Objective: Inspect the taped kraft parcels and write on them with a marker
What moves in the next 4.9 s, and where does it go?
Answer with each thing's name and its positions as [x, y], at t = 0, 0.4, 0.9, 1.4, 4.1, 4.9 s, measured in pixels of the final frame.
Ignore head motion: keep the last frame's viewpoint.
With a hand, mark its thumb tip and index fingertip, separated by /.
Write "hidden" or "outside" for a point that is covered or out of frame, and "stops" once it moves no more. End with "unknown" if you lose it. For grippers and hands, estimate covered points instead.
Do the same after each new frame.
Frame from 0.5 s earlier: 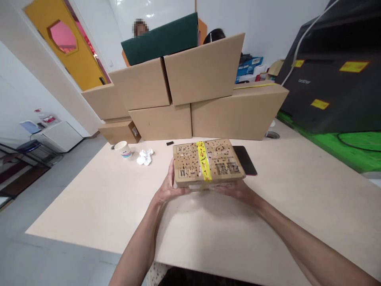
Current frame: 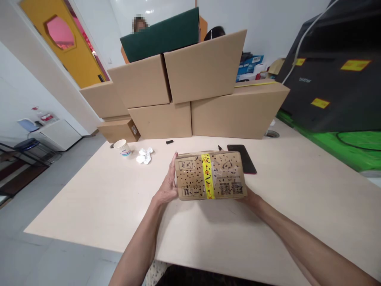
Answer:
small speckled kraft parcel with yellow tape: [206, 170] [205, 175] [186, 159] [187, 150] [207, 162] [196, 158]

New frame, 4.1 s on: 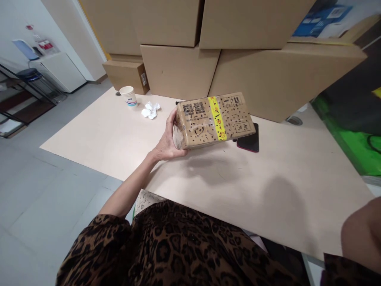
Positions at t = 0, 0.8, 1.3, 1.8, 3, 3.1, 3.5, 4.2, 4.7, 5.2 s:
small speckled kraft parcel with yellow tape: [214, 122] [203, 117] [193, 116] [194, 116] [195, 123] stops
black marker pen: [246, 105] [246, 105] [233, 131] [280, 84] hidden hidden [231, 77] [232, 94] [243, 102] [245, 101]
left hand: [191, 159]/[177, 106] [187, 145]/[172, 99] [180, 140]/[164, 101] [180, 144]/[161, 104] [185, 150]/[170, 108] stops

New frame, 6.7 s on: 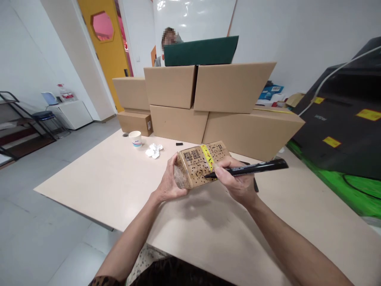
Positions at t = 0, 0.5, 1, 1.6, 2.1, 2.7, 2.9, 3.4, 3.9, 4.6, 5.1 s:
black marker pen: [247, 169] [246, 165] [238, 165] [236, 198] [223, 179] stops
black smartphone with red case: [253, 180] [253, 180] [253, 180] [253, 180] [253, 180] [244, 173] [245, 174] [270, 169] hidden [197, 165] [220, 165]
left hand: [189, 190]/[177, 153] [189, 190]/[178, 153] [189, 190]/[178, 153] [189, 188]/[172, 150] [190, 188]/[173, 148] [182, 172]/[171, 147] [174, 169]/[157, 147] [208, 200]/[206, 179] [207, 180]/[199, 161] [193, 172]/[186, 153] [203, 178]/[195, 157]
right hand: [214, 166]/[218, 177] [214, 161]/[218, 170] [206, 163]/[213, 173] [233, 190]/[224, 190] [234, 173]/[231, 166] [235, 175]/[253, 169] [235, 176]/[253, 170] [251, 163]/[254, 164] [211, 170]/[211, 152] [195, 163]/[198, 147] [221, 166]/[227, 151]

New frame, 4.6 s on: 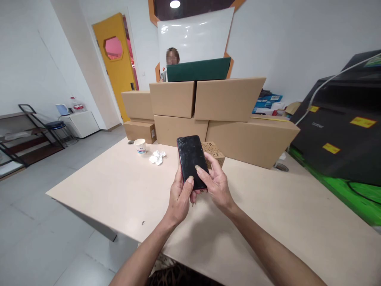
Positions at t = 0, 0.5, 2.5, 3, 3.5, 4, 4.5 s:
small speckled kraft parcel with yellow tape: [213, 153] [213, 153] [193, 171] [193, 168] [197, 167] [200, 172] [198, 169]
black smartphone with red case: [193, 163] [214, 165] [255, 187] stops
left hand: [194, 176]/[188, 159] [203, 181]/[197, 163] [166, 158]/[173, 160] [174, 164]/[177, 159] [181, 169]/[185, 161] [185, 170]/[180, 162] [179, 171]/[177, 158]
right hand: [196, 167]/[199, 153] [220, 170]/[226, 157] [215, 167]/[205, 167] [209, 179]/[204, 177] unknown

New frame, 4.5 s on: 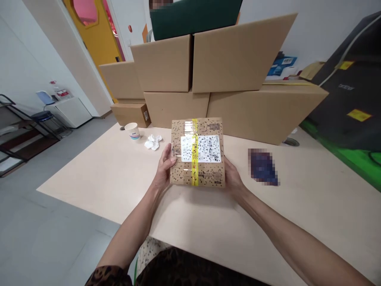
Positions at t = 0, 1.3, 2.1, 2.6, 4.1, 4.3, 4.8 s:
small speckled kraft parcel with yellow tape: [197, 153] [190, 150] [202, 149] [199, 141] [198, 140] [200, 149] [210, 161]
right hand: [218, 156]/[212, 153] [223, 152]/[210, 148] [232, 147]/[220, 146] [243, 144]/[216, 147] [226, 154]/[218, 146] [231, 152]/[224, 145] [224, 150]/[217, 147]

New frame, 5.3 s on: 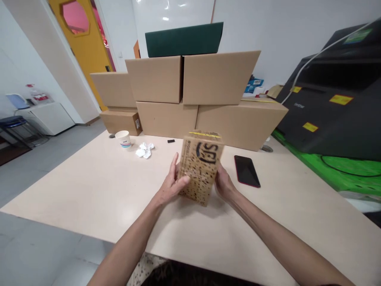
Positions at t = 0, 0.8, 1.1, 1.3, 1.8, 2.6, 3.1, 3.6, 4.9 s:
small speckled kraft parcel with yellow tape: [200, 167] [197, 165] [190, 161] [190, 162] [195, 149] [192, 151] [193, 151] [203, 146] [186, 161]
left hand: [186, 178]/[178, 152] [187, 180]/[179, 151] [186, 180]/[176, 148] [187, 183]/[178, 149] [182, 177]/[176, 150] [176, 173]/[170, 154] [192, 188]/[171, 155] [203, 198]/[201, 170] [174, 185]/[165, 146]
right hand: [212, 159]/[203, 160] [201, 168]/[191, 168] [201, 165]/[197, 168] [206, 161]/[202, 158] [209, 163]/[195, 160] [214, 160]/[204, 151] [186, 195]/[221, 149] [192, 163]/[225, 139] [204, 186]/[209, 137]

